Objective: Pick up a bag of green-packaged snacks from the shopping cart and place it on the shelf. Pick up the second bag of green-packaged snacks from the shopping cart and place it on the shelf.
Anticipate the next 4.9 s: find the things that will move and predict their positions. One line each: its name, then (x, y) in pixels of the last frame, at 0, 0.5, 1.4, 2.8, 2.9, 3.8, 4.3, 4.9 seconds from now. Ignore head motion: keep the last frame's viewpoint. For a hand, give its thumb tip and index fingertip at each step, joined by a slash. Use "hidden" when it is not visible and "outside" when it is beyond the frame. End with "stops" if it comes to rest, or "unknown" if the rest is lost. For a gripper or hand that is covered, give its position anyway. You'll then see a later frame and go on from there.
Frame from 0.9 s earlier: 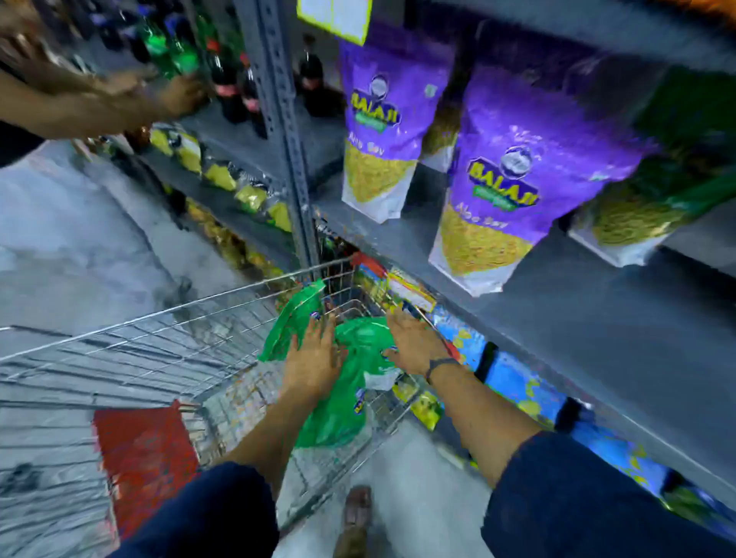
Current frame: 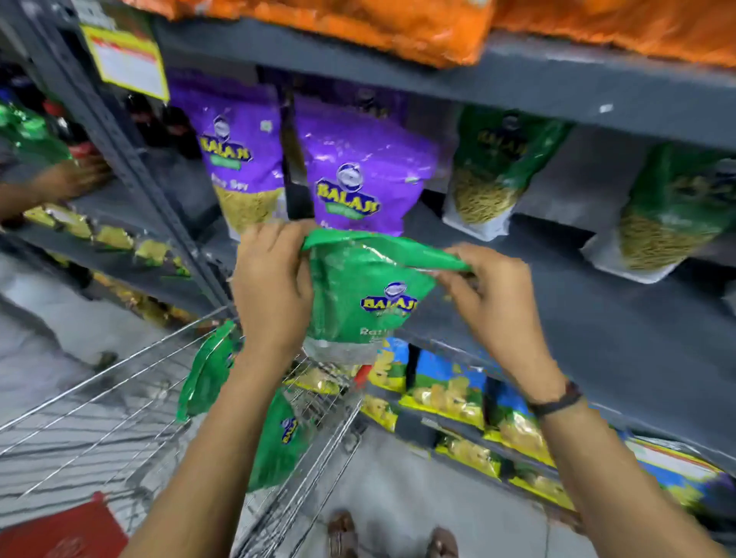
green Balaji Ratlami Sev bag: (366, 293) (544, 244) (511, 232) (523, 221) stops
green Balaji Ratlami Sev bag: (276, 437) (276, 437) (276, 437) (257, 447) (260, 435) outside (710, 294) (716, 285)
left hand: (305, 252)/(317, 225) (504, 169)/(492, 170) (472, 238)/(473, 243) (228, 462)/(219, 462) (222, 437)/(208, 440) (689, 225)/(673, 230) (613, 267)/(625, 267) (654, 278)/(662, 280)
right hand: (439, 264)/(436, 267) (614, 208)/(616, 197) (534, 285)/(520, 283) (290, 396)/(280, 388) (297, 392)/(295, 384) outside outside outside/(730, 309)

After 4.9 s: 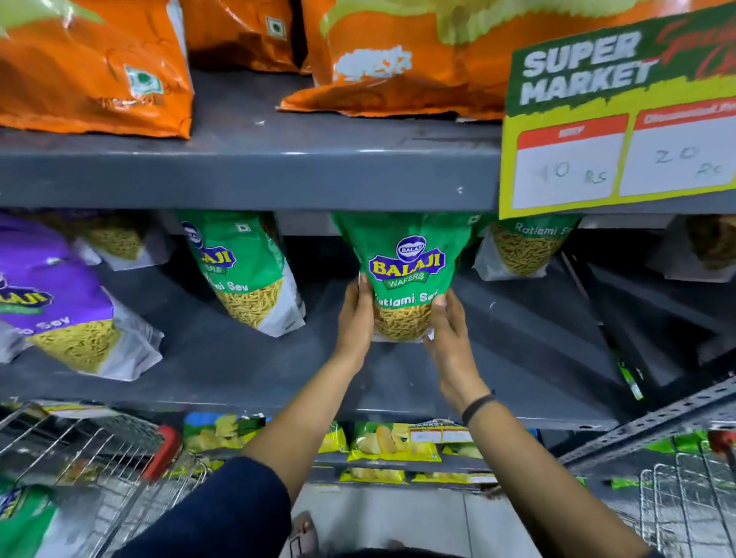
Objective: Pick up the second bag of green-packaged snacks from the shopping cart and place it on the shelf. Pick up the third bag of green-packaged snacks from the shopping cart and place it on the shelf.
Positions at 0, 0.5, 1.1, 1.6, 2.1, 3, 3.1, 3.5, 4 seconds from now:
green Balaji Ratlami Sev bag: (35, 520) (35, 520) (22, 534) (3, 528) (153, 413) (571, 285) (570, 282) (591, 287) (576, 278)
left hand: (368, 279)/(381, 278) (114, 444)/(129, 430) outside outside (0, 381)/outside (496, 261)/(509, 254) (497, 272)/(515, 272) (524, 276)/(526, 274) (529, 301)/(518, 290)
right hand: (437, 299)/(442, 286) (259, 377)/(259, 365) outside outside (178, 383)/(179, 374) (618, 342)/(624, 340) (598, 344)/(597, 338) (619, 346)/(614, 339) (599, 315)/(594, 303)

